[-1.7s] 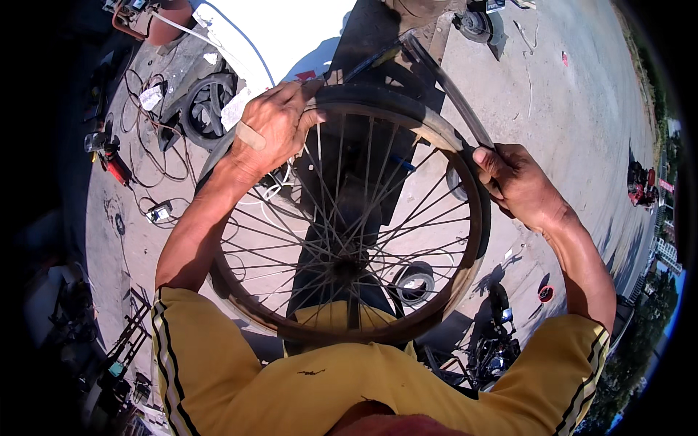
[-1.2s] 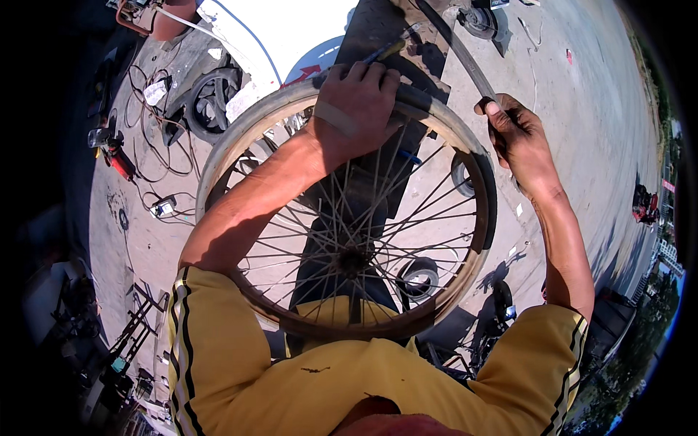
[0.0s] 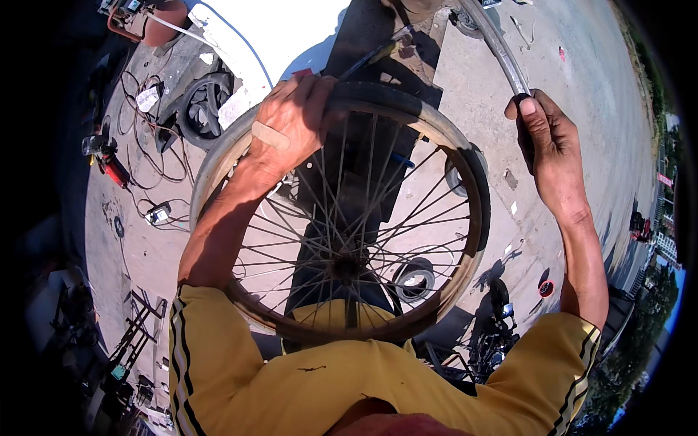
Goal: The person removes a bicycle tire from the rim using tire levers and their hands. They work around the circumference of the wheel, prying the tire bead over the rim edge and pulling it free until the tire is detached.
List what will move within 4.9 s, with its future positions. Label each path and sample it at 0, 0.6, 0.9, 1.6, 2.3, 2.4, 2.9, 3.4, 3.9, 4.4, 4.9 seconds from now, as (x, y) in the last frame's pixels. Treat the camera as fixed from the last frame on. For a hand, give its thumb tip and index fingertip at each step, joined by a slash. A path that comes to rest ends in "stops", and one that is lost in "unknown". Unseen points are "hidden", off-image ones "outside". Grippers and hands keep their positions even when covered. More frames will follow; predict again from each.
long metal tire lever: (506, 60) (418, 62) (423, 62) (624, 81) (514, 70) (481, 58) (418, 84) (422, 72) (437, 73) (413, 75) (416, 64)
left hand: (339, 112)/(327, 84) (395, 104)/(366, 111) (394, 106)/(369, 107) (361, 113)/(348, 86) (379, 101)/(349, 89) (396, 90)/(357, 101) (398, 103)/(377, 112) (397, 119)/(378, 92) (388, 131)/(402, 90) (397, 111)/(384, 89) (391, 106)/(367, 102)
right hand: (517, 99)/(512, 127) (414, 110)/(426, 103) (400, 105)/(417, 115) (624, 127)/(592, 112) (495, 105)/(490, 129) (476, 90)/(472, 108) (400, 107)/(409, 114) (399, 109)/(408, 112) (411, 123)/(429, 110) (399, 98)/(403, 114) (396, 97)/(406, 110)

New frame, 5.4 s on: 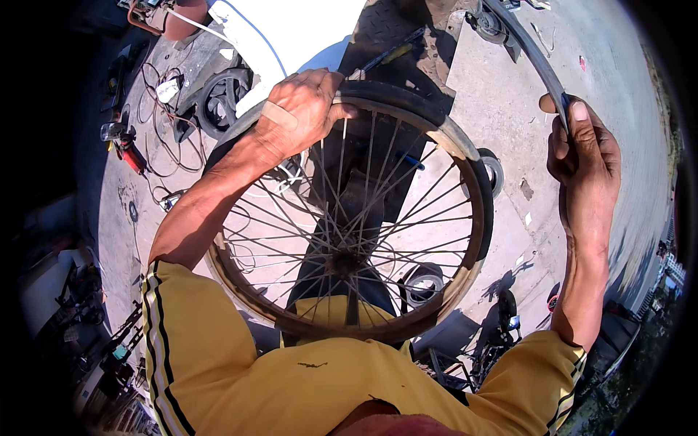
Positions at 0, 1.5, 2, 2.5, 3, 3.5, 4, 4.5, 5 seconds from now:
spoked bicycle wheel with tire: (346, 231) (344, 231) (348, 229) (348, 237) (342, 235) (345, 224) (345, 213) stops
long metal tire lever: (542, 68) (561, 31) (464, 110) (518, 213) (500, 245) (507, 215) (507, 156) stops
left hand: (348, 111)/(330, 86) (347, 105)/(337, 82) (348, 105)/(342, 73) (368, 102)/(371, 73) (221, 162)/(206, 143) (210, 193)/(225, 197) (219, 223)/(224, 205) (215, 215)/(223, 208) (225, 215)/(209, 205)
right hand: (578, 100)/(550, 97) (507, 88)/(522, 136) (494, 151)/(498, 177) (492, 239)/(487, 237) (480, 263)/(474, 262) (489, 239)/(485, 234) (495, 183)/(497, 182) (498, 176)/(499, 176) (497, 180)/(502, 178)

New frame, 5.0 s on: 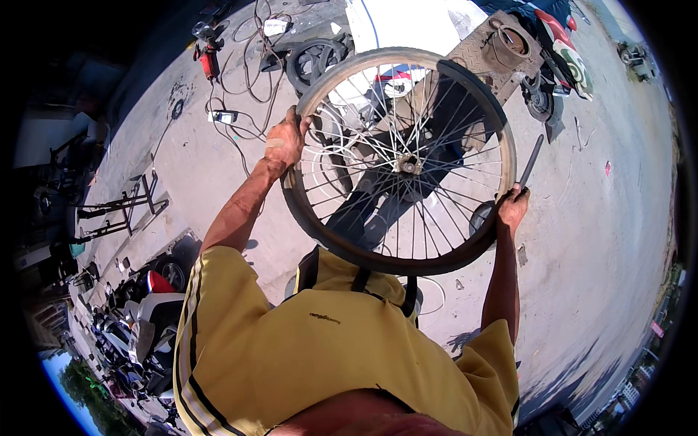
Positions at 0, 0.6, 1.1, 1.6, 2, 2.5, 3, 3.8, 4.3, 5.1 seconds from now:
spoked bicycle wheel with tire: (404, 162) (403, 154) (401, 154) (399, 160) (405, 168) (396, 163) (406, 176) (393, 194) (394, 195) (397, 180)
long metal tire lever: (529, 166) (520, 204) (519, 201) (517, 205) (515, 208) (565, 268) (479, 274) (467, 264) (473, 263) (468, 252)
left hand: (308, 118)/(293, 108) (303, 100)/(299, 110) (297, 103)/(304, 116) (347, 70)/(326, 60) (347, 63)/(326, 60) (357, 59)/(353, 46) (405, 286)/(419, 269) (408, 282)/(413, 272) (409, 284)/(415, 274) (409, 278)/(414, 273)
right hand: (518, 184)/(520, 188) (502, 213)/(502, 219) (502, 209)/(501, 216) (499, 218)/(499, 219) (501, 226)/(493, 228) (534, 293)/(535, 288) (505, 295)/(505, 286) (441, 280)/(439, 287) (438, 275)/(439, 280) (440, 276)/(441, 280)

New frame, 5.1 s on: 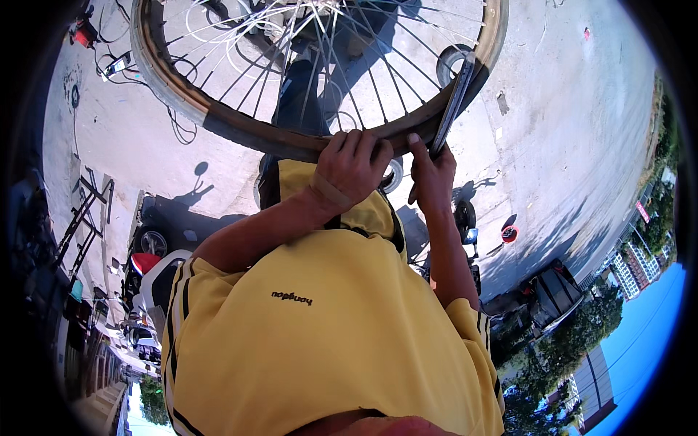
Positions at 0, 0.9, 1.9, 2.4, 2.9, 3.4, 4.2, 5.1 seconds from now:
spoked bicycle wheel with tire: (318, 27) outside (316, 6) (317, 25) (313, 34) (314, 37) (312, 40) outside
long metal tire lever: (450, 107) (514, 5) hidden hidden hidden hidden hidden outside
left hand: (374, 157)/(378, 148) (365, 161)/(377, 142) (369, 154)/(377, 138) (375, 150)/(377, 141) (374, 155)/(377, 142) (374, 153)/(378, 138) (368, 164)/(376, 144) (361, 143)/(358, 118)
right hand: (417, 144)/(420, 148) (503, 28)/(505, 15) (453, 119)/(440, 115) (406, 129)/(407, 124) (408, 133)/(406, 124) (409, 128)/(403, 125) (402, 131)/(394, 126) (425, 102)/(407, 93)

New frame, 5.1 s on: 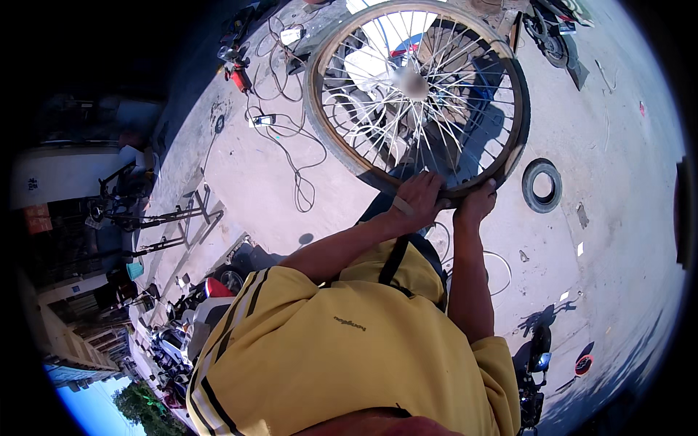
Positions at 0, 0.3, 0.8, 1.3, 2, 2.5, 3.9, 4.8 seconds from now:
spoked bicycle wheel with tire: (414, 93) (414, 91) (418, 110) (412, 118) (412, 120) (408, 121) (417, 110) (423, 122)
left hand: (442, 204)/(440, 183) (346, 67)/(323, 56) (321, 72)/(328, 88) (313, 68)/(320, 83) (316, 69)/(322, 82) (307, 73)/(314, 84) (384, 207)/(396, 194) (397, 220)/(412, 198)
right hand: (493, 181)/(481, 178) (492, 184)/(482, 181) (517, 190)/(504, 207) (498, 209)/(472, 211) (500, 208)/(482, 227) (488, 219)/(465, 221) (502, 201)/(477, 215) (491, 214)/(471, 224)

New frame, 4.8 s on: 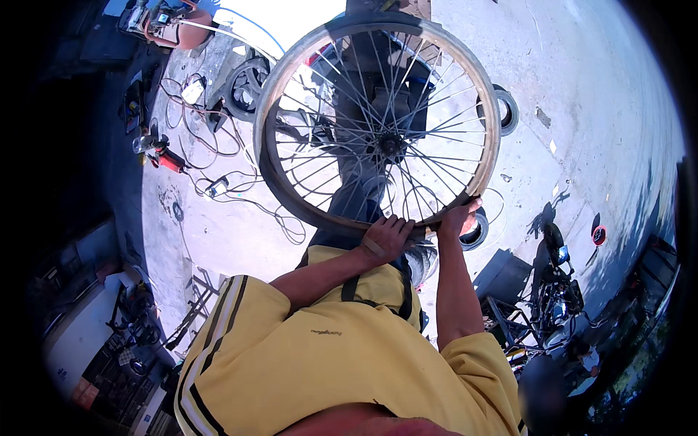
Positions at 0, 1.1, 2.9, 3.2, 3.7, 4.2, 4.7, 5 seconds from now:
spoked bicycle wheel with tire: (384, 136) (394, 150) (402, 146) (406, 148) (407, 142) (387, 141) (390, 145) (384, 144)
long metal tire lever: hidden hidden (445, 197) (440, 198) (456, 228) (457, 246) (449, 250) (447, 249)
left hand: (409, 244)/(412, 221) (413, 248)/(419, 229) (431, 242)/(431, 226) (431, 241)/(430, 228) (351, 199)/(317, 179) (282, 154)/(288, 159) (271, 159)/(281, 161) (265, 156)/(278, 158)
right hand: (482, 198)/(464, 204) (450, 77)/(446, 80) (464, 162)/(464, 166) (455, 165)/(454, 170) (470, 244)/(473, 239) (463, 258)/(472, 264) (453, 259)/(459, 266) (448, 256)/(453, 260)

